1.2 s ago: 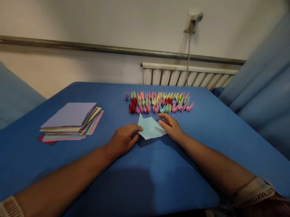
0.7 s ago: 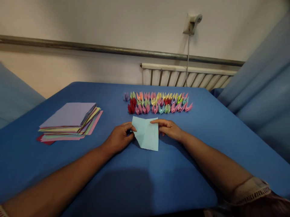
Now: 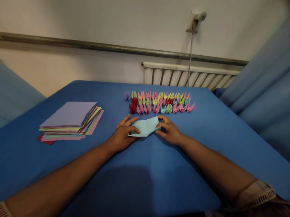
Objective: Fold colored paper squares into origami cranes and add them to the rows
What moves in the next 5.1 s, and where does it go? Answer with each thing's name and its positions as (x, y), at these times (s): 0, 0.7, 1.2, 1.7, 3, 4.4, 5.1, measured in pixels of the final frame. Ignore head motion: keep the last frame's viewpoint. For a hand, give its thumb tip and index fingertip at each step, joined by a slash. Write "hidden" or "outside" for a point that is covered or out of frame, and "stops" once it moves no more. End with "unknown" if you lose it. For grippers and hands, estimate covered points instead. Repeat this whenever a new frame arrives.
light blue paper square: (145, 127) (141, 127) (145, 125) (145, 127) (145, 127) (147, 134) (147, 127)
left hand: (137, 137)/(139, 133) (139, 131)/(139, 116) (155, 150)/(152, 125) (149, 147)/(140, 125) (141, 134)/(140, 119) (136, 138)/(140, 143) (137, 130)/(133, 112)
right hand: (156, 133)/(154, 130) (148, 137)/(146, 123) (145, 143)/(144, 127) (145, 142)/(152, 124) (154, 132)/(154, 117) (158, 122)/(155, 114) (159, 122)/(158, 119)

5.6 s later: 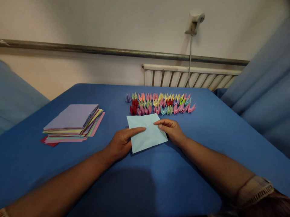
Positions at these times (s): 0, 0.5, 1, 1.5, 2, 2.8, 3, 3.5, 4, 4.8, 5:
light blue paper square: (147, 131) (143, 121) (146, 124) (146, 125) (146, 129) (151, 133) (150, 133) (149, 130) (149, 135) (148, 128) (146, 130)
left hand: (140, 138)/(144, 128) (139, 127)/(140, 128) (140, 128)/(132, 115) (140, 128)/(140, 124) (145, 133)/(143, 130) (146, 137)/(144, 138) (145, 136)/(142, 137) (145, 138)/(144, 137) (147, 135)/(143, 135) (143, 133)/(147, 130) (142, 133)/(146, 132)
right hand: (159, 126)/(155, 124) (156, 127)/(158, 126) (155, 128)/(155, 123) (153, 130)/(154, 130) (152, 136)/(152, 132) (149, 139)/(147, 139) (150, 143)/(147, 141) (149, 140)/(146, 138) (150, 139)/(148, 135) (152, 129)/(152, 128) (155, 132)/(154, 125)

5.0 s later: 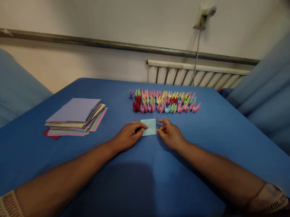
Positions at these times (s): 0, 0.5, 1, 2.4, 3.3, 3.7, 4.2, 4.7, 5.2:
light blue paper square: (149, 127) (147, 126) (147, 127) (147, 127) (148, 127) (148, 126) (148, 126) (156, 129) (156, 130)
left hand: (144, 130)/(149, 129) (137, 135)/(146, 127) (140, 135)/(144, 129) (145, 127)/(141, 130) (144, 134)/(149, 132) (147, 139)/(150, 132) (148, 140)/(156, 136) stops
right hand: (157, 129)/(156, 123) (153, 137)/(150, 131) (155, 135)/(151, 130) (154, 139)/(148, 133) (154, 138)/(151, 135) (155, 137)/(151, 135) (152, 122)/(148, 116) (163, 131)/(159, 128) (161, 135)/(159, 132)

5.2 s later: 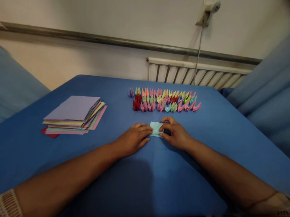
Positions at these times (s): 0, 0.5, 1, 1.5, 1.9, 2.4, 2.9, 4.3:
left hand: (151, 140)/(156, 134) (150, 137)/(155, 134) (150, 137)/(155, 135) (150, 140)/(155, 137) (152, 141)/(157, 137) (148, 133)/(151, 130) (149, 137)/(148, 133) (146, 134)/(150, 133)
right hand: (162, 134)/(159, 132) (159, 129)/(162, 131) (160, 128)/(162, 130) (159, 130)/(154, 126) (160, 131)/(155, 127) (155, 139)/(154, 135) (158, 135)/(155, 134) (158, 139)/(153, 131)

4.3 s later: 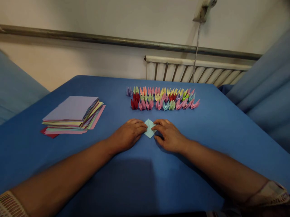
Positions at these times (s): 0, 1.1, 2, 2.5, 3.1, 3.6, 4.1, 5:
light blue paper square: (150, 128) (149, 128) (150, 125) (149, 125) (149, 125) (149, 125) (149, 127) (152, 121)
left hand: (144, 133)/(148, 131) (147, 137)/(152, 136) (147, 129)/(145, 132) (144, 134)/(150, 132) (146, 137)/(150, 130) (147, 138)/(153, 134) (148, 131)/(147, 121) (151, 132)/(146, 116)
right hand: (156, 137)/(151, 130) (153, 136)/(150, 133) (153, 129)/(155, 130) (157, 134)/(152, 133) (158, 134)/(152, 132) (157, 134)/(152, 132) (152, 134)/(153, 120) (158, 122)/(160, 114)

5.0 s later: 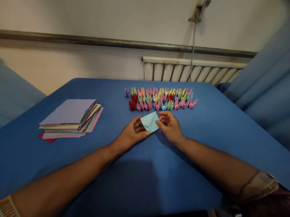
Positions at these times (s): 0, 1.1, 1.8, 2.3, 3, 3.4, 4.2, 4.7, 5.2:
light blue paper square: (150, 122) (147, 122) (149, 116) (149, 116) (150, 116) (150, 116) (153, 117) (150, 119) (149, 121)
left hand: (150, 133)/(145, 117) (149, 118)/(147, 121) (148, 120)/(147, 115) (147, 120)/(147, 115) (148, 119)/(147, 114) (148, 119)/(148, 114) (154, 127)/(152, 115) (147, 120)/(148, 116) (146, 119)/(145, 118)
right hand: (156, 122)/(158, 115) (153, 116)/(153, 122) (154, 116)/(152, 117) (154, 119)/(152, 118) (154, 121)/(151, 118) (150, 123)/(151, 118) (151, 119)/(154, 119) (152, 120)/(155, 120) (153, 122)/(152, 111)

